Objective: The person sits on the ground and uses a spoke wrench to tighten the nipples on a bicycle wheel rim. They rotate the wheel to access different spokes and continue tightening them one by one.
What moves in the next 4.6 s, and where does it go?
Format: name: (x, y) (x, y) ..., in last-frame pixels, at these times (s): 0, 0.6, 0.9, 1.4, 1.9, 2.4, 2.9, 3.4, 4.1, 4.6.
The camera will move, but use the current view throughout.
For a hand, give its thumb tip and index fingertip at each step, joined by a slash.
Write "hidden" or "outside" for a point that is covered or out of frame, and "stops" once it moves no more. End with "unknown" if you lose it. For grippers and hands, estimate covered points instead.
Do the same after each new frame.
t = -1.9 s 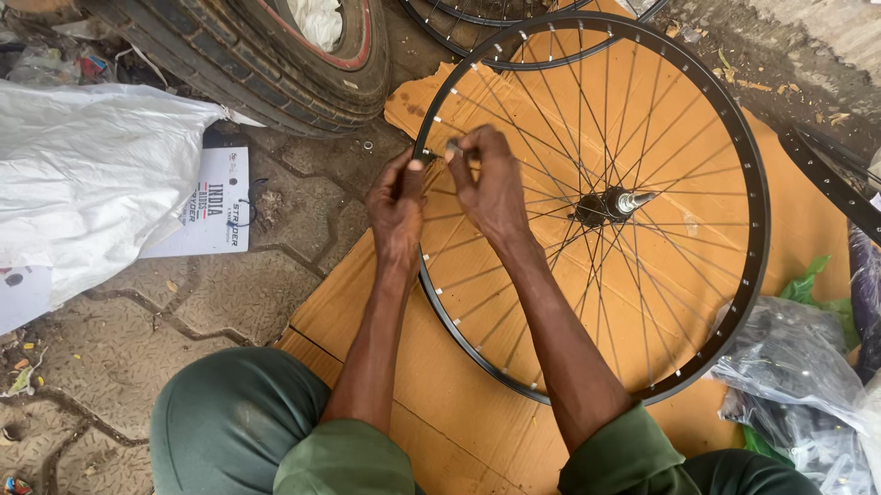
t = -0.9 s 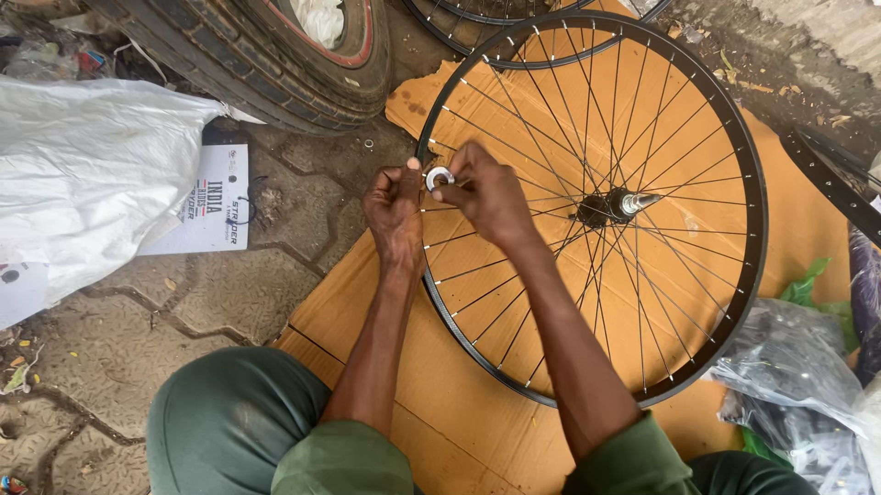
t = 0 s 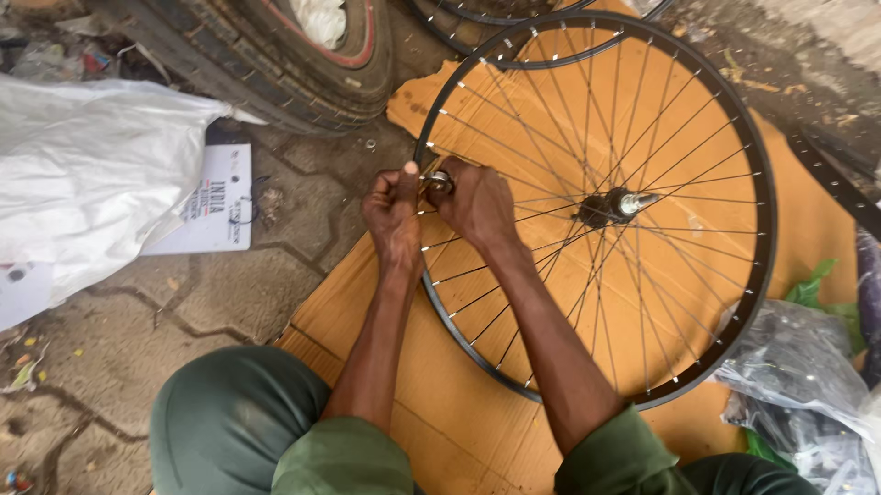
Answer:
round metal spoke wrench: (439, 182) (458, 144) (469, 148) (443, 165) (438, 167) (439, 168) (433, 166) (433, 168) (439, 192) (440, 199)
left hand: (410, 162)/(415, 180) (416, 163)/(424, 152) (417, 163)/(425, 158) (418, 164)/(425, 156) (413, 163)/(423, 159) (413, 163)/(422, 159) (412, 165)/(421, 160) (414, 163)/(422, 168) (416, 158)/(404, 202) (414, 157)/(400, 201)
right hand: (433, 188)/(440, 182) (452, 157)/(465, 139) (457, 157)/(476, 133) (458, 164)/(468, 163) (442, 169)/(460, 166) (439, 166)/(450, 157) (438, 187)/(446, 177) (425, 170)/(447, 173) (440, 186)/(448, 198) (435, 223)/(445, 201)

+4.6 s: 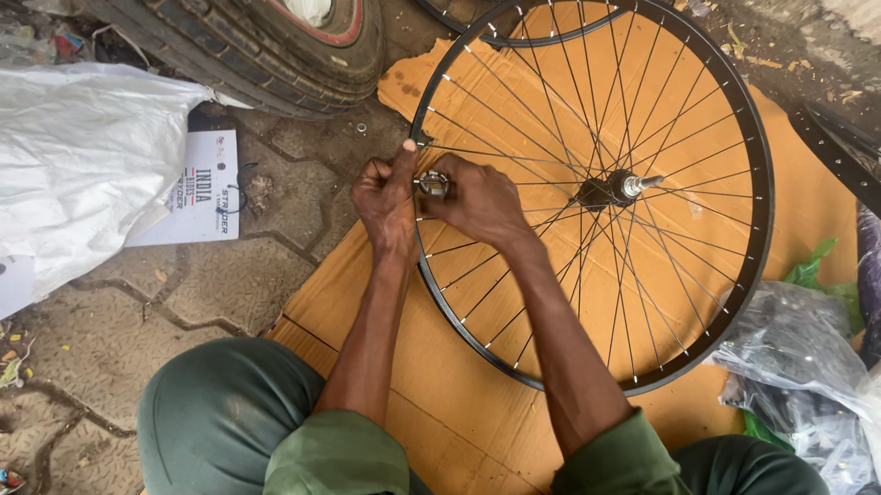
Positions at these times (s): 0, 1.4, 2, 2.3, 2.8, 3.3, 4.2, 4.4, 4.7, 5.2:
round metal spoke wrench: (434, 184) (428, 184) (426, 177) (448, 171) (426, 177) (428, 185) (432, 166) (441, 130) (444, 142) (434, 167)
left hand: (406, 141)/(392, 187) (397, 144)/(388, 182) (400, 139)/(394, 176) (414, 142)/(414, 134) (401, 144)/(393, 188) (402, 143)/(388, 185) (403, 135)/(397, 169) (411, 146)/(414, 146) (408, 140)/(404, 168) (405, 144)/(399, 181)
right hand: (429, 209)/(438, 186) (429, 194)/(435, 175) (423, 200)/(438, 185) (445, 190)/(446, 154) (418, 202)/(426, 172) (416, 203)/(421, 176) (435, 176)/(448, 160) (429, 136)/(454, 127) (431, 155)/(454, 127) (425, 191)/(442, 181)

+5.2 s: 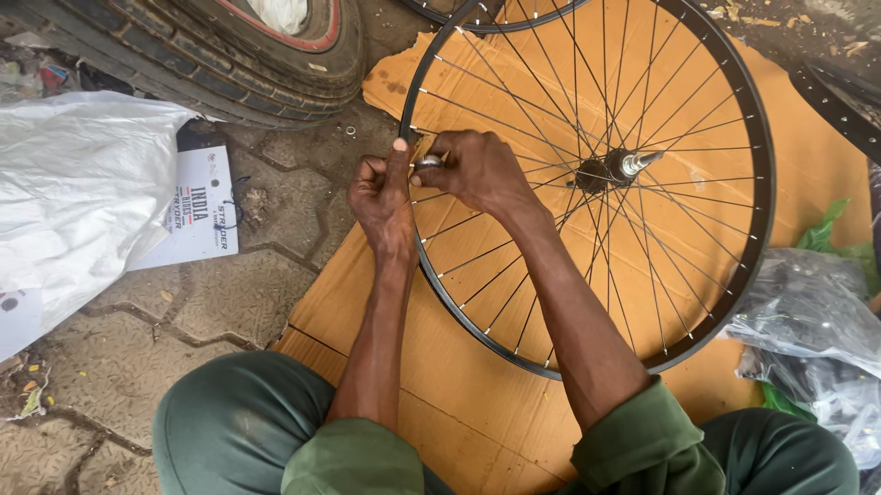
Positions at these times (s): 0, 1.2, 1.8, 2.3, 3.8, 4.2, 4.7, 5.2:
round metal spoke wrench: (428, 164) (453, 167) (428, 195) (423, 199) (421, 118) (440, 129) (423, 157) (424, 157)
left hand: (397, 143)/(394, 181) (399, 138)/(395, 174) (399, 139)/(394, 172) (394, 141)/(389, 177) (395, 141)/(407, 134) (391, 138)/(394, 165) (390, 143)/(396, 172) (391, 141)/(401, 161)
right hand: (421, 189)/(438, 177) (445, 184)/(460, 158) (441, 196)/(449, 180) (432, 204)/(440, 191) (421, 127)/(434, 125) (442, 152)/(447, 109) (409, 168)/(421, 161) (423, 163)/(434, 146)

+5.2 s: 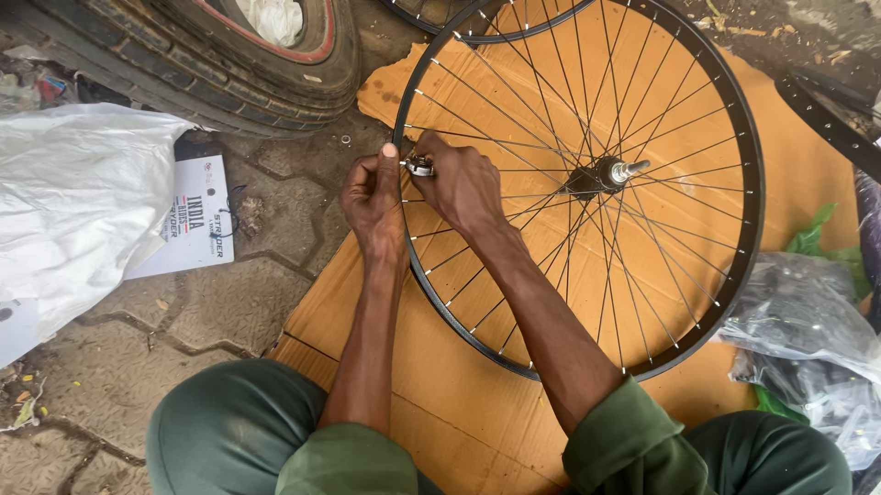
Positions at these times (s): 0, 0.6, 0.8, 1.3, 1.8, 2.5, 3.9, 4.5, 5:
round metal spoke wrench: (418, 165) (413, 169) (415, 164) (416, 166) (415, 167) (414, 166) (415, 147) (420, 182) (411, 184)
left hand: (386, 150)/(397, 169) (383, 151)/(393, 168) (384, 149)/(396, 169) (386, 148)/(394, 171) (385, 150)/(393, 173) (385, 149)/(394, 169) (392, 149)/(402, 149) (387, 148)/(382, 196) (387, 149)/(383, 194)
right hand: (418, 170)/(428, 154) (420, 183)/(426, 167) (406, 180)/(417, 167) (414, 197)/(418, 167) (412, 181)/(419, 170) (413, 172)/(421, 157) (413, 151)/(436, 157) (421, 201)/(418, 162) (410, 189)/(426, 184)

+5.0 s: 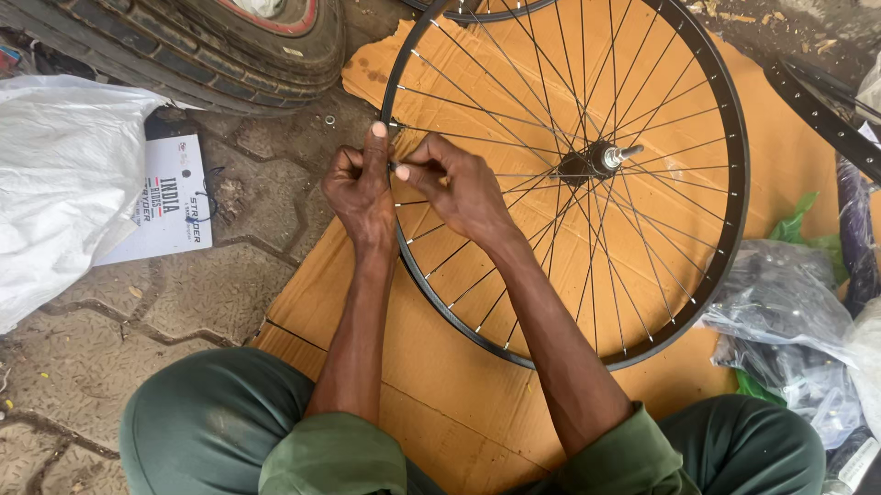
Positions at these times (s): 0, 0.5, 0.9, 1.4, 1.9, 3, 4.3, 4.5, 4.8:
round metal spoke wrench: (398, 168) (403, 166) (400, 156) (416, 135) (408, 137) (401, 137) (399, 166) (395, 169) (397, 161)
left hand: (374, 131)/(370, 178) (371, 129)/(362, 175) (370, 127)/(369, 161) (375, 125)/(387, 128) (372, 130)/(384, 128) (372, 131)/(384, 139) (366, 131)/(361, 186) (365, 132)/(361, 183) (366, 128)/(363, 173)
right hand: (397, 174)/(414, 169) (401, 194)/(408, 164) (413, 170)/(416, 168) (413, 154)/(415, 136) (406, 158)/(414, 150) (402, 169)/(414, 143) (403, 167)/(416, 178) (394, 165)/(416, 173) (410, 181)/(416, 177)

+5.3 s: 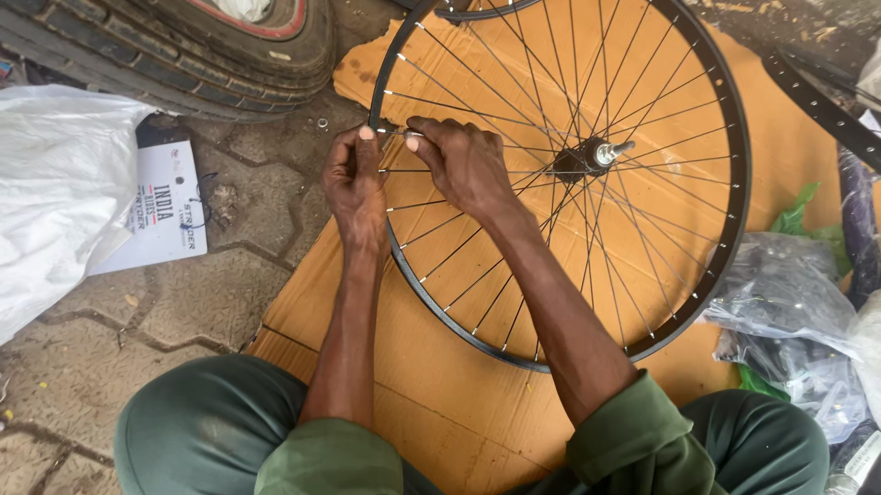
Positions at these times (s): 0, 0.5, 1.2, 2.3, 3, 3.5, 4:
round metal spoke wrench: (413, 133) (397, 135) (398, 134) (393, 172) (415, 146) (395, 141) (401, 140)
left hand: (364, 129)/(378, 139) (365, 129)/(379, 136) (368, 133)/(380, 135) (366, 130)/(366, 180) (373, 128)/(384, 139) (368, 133)/(378, 150) (373, 131)/(383, 148)
right hand: (411, 145)/(412, 126) (403, 153)/(406, 139) (392, 163)/(404, 143) (395, 174)/(411, 179) (409, 158)/(413, 143) (401, 159)/(415, 151) (396, 150)/(406, 146)

